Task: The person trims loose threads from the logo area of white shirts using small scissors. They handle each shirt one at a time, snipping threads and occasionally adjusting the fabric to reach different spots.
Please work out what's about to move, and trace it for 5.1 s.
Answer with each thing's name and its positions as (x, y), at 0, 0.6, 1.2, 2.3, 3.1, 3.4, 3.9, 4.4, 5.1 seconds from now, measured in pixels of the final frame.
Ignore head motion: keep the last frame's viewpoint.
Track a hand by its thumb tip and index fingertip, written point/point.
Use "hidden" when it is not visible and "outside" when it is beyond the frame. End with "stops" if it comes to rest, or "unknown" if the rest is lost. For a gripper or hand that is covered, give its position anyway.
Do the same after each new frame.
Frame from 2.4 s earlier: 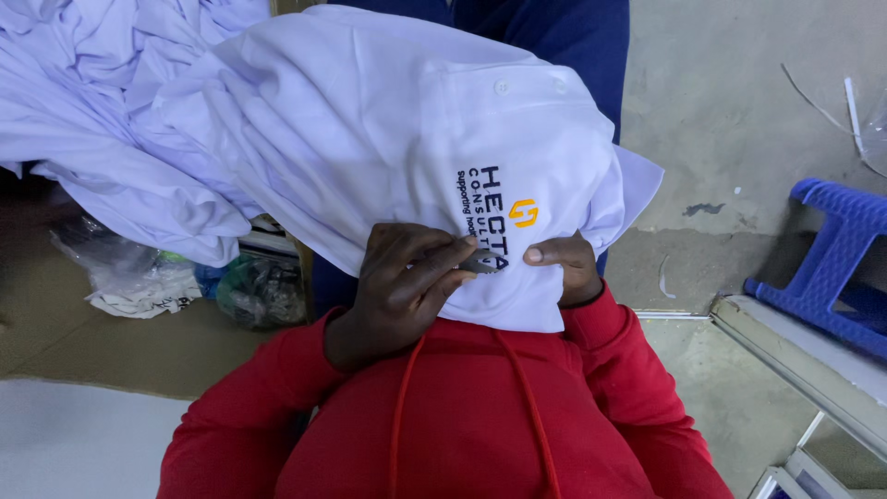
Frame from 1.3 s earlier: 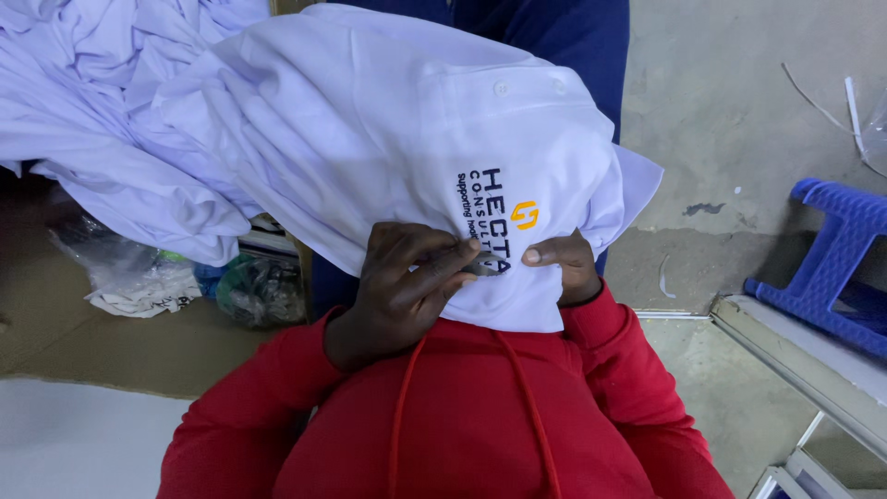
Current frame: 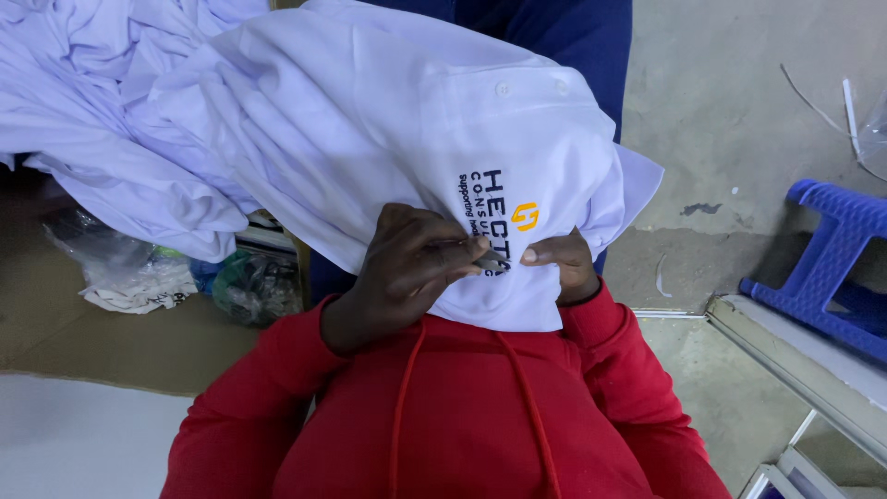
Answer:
white polo shirt with logo: (423, 159) (424, 158) (423, 158) (423, 159) (418, 165) (407, 158) (411, 158) (405, 154) (428, 113)
left hand: (474, 272)/(490, 253) (469, 263)/(488, 245) (469, 270)/(479, 238) (466, 261)/(481, 247) (467, 266)/(474, 237) (488, 268)/(514, 278) (340, 76)/(337, 5) (264, 125)/(272, 131) (585, 198)/(588, 168)
right hand: (514, 262)/(501, 200) (516, 264)/(502, 208) (507, 263)/(493, 199) (511, 264)/(501, 200) (511, 271)/(503, 196) (531, 258)/(526, 218) (529, 249)/(516, 175) (546, 233)/(543, 195) (543, 228)/(508, 196)

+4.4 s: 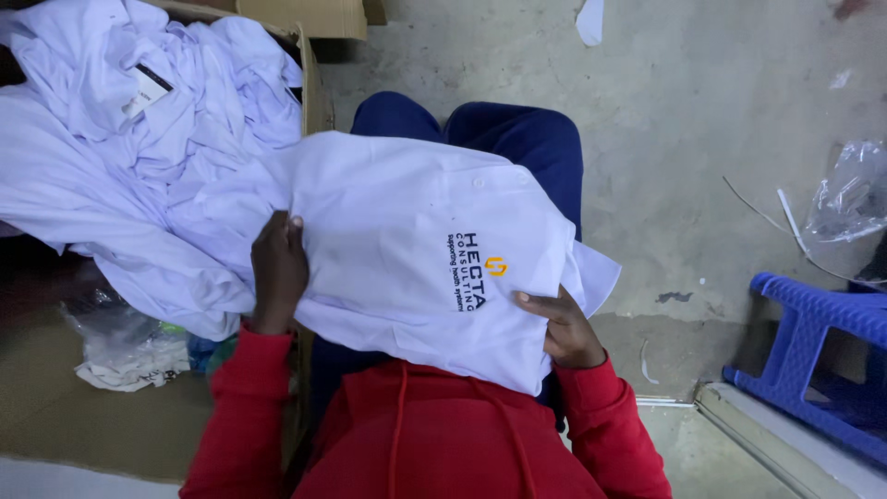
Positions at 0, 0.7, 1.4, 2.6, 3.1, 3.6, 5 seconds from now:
white polo shirt with logo: (409, 252) (429, 226) (454, 244) (438, 239) (414, 249) (390, 157) (390, 157)
white polo shirt with logo: (111, 243) (111, 243) (111, 243) (111, 243) (102, 234) (142, 238) (438, 257)
small thread snips: hidden hidden (441, 112) hidden (151, 206) (13, 272) hidden
left hand: (296, 228)/(301, 232) (553, 296)/(553, 273) (441, 130)/(440, 116) (389, 221)/(398, 194) (163, 221)/(122, 203) (105, 254)/(123, 253) (429, 365)/(464, 355)
right hand: (526, 321)/(523, 289) (523, 318)/(493, 290) (539, 318)/(506, 278) (494, 262)/(490, 218) (531, 252)/(552, 205) (448, 326)/(446, 268) (511, 288)/(502, 266)

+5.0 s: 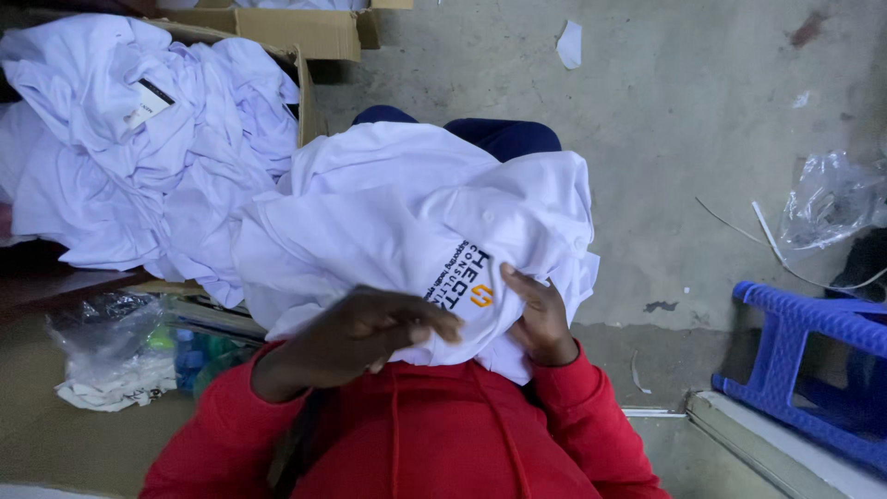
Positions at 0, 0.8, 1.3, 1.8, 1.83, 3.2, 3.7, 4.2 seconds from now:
left hand: (422, 340)/(456, 329) (466, 296)/(469, 236) (477, 284)/(467, 257) (477, 278)/(469, 255) (476, 277)/(470, 254) (468, 274)/(466, 249) (466, 276)/(463, 251) (466, 272)/(470, 254)
right hand: (500, 281)/(491, 262) (515, 286)/(509, 269) (509, 283)/(503, 263) (506, 277)/(495, 252) (505, 277)/(494, 251) (500, 280)/(490, 242) stops

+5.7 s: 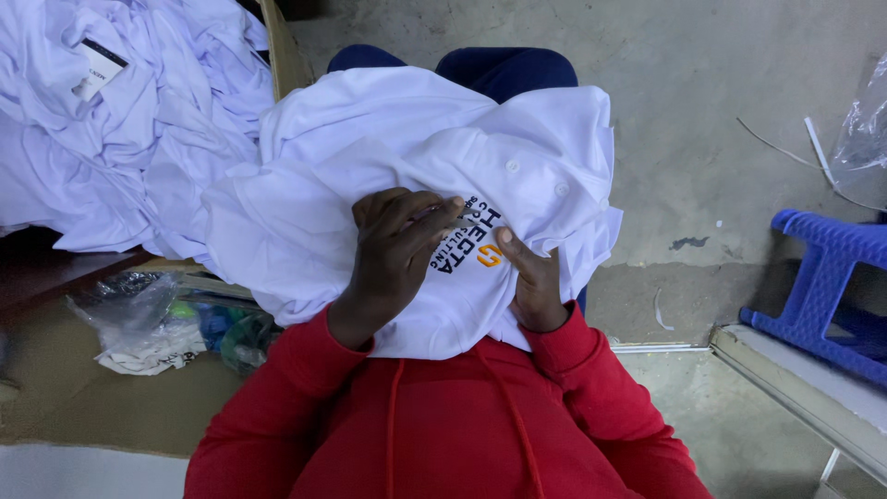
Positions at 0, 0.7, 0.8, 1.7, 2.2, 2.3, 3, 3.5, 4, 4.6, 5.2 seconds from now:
right hand: (503, 236)/(516, 197) (496, 241)/(507, 200) (497, 241)/(505, 203) (507, 241)/(514, 209) (510, 237)/(523, 200) (514, 238)/(526, 204) (502, 239)/(514, 201) (508, 241)/(519, 206) (510, 240)/(518, 199) (519, 251)/(521, 219) (506, 252)/(505, 215)

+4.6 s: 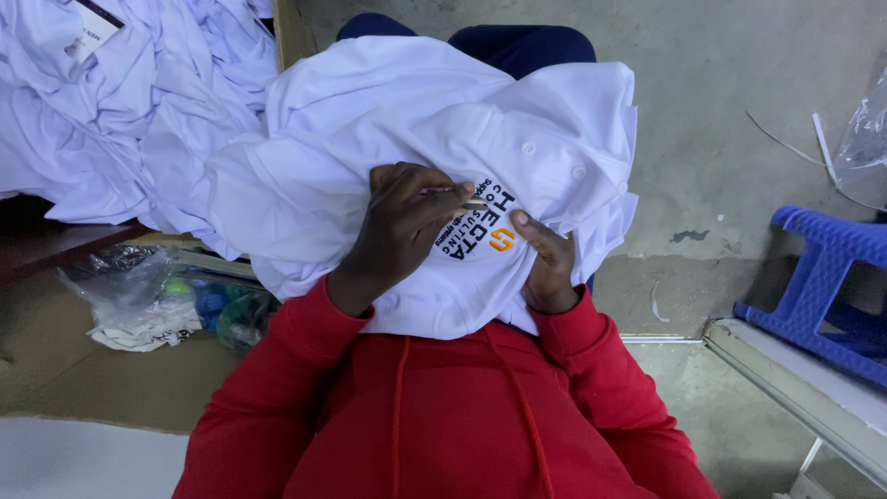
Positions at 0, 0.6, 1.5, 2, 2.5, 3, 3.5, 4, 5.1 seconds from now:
small thread snips: (468, 202) (469, 199) (460, 205) (462, 208) (456, 203) (445, 212) (453, 216) (454, 209) (463, 220)
left hand: (461, 216)/(476, 203) (459, 209)/(477, 197) (449, 226)/(461, 199) (454, 223)/(470, 203) (447, 218)/(466, 203) (438, 228)/(450, 201) (448, 230)/(459, 205) (442, 224)/(458, 203) (452, 237)/(465, 212)
right hand: (527, 236)/(530, 203) (516, 235)/(516, 198) (539, 228)/(528, 202) (540, 233)/(534, 208) (531, 230)/(520, 211) (541, 234)/(524, 223) (541, 229)/(520, 210) (540, 232)/(520, 212) (537, 236)/(521, 218)

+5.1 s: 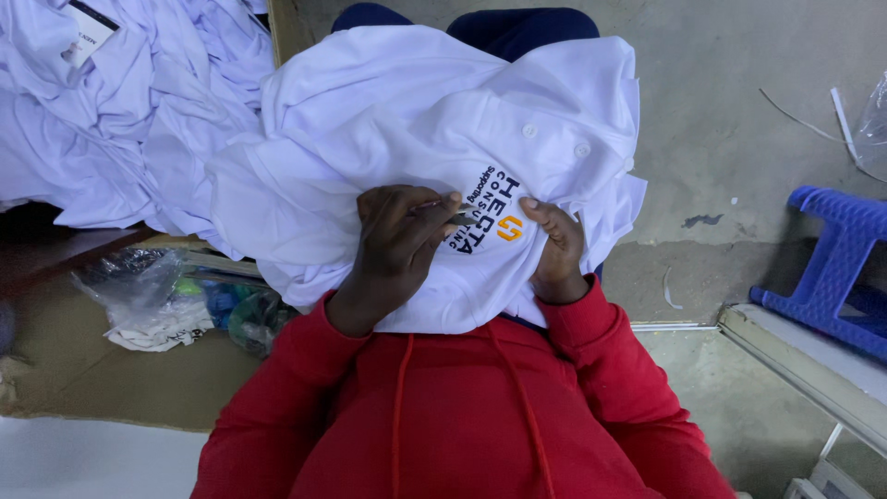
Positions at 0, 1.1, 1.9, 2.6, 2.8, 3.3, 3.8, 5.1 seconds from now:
small thread snips: (462, 213) (463, 205) (477, 217) (466, 203) (442, 190) (465, 221) (472, 216) (451, 221)
left hand: (451, 231)/(464, 205) (449, 216)/(464, 199) (460, 228)/(479, 210) (458, 220)/(471, 209) (435, 210)/(440, 184) (456, 239)/(464, 212) (460, 234)/(471, 209) (444, 238)/(451, 209)
right hand: (541, 226)/(524, 209) (542, 228)/(533, 209) (531, 222)/(534, 186) (530, 213)/(544, 171) (505, 251)/(501, 202) (525, 248)/(516, 224) (548, 241)/(540, 228) (544, 229)/(527, 218)

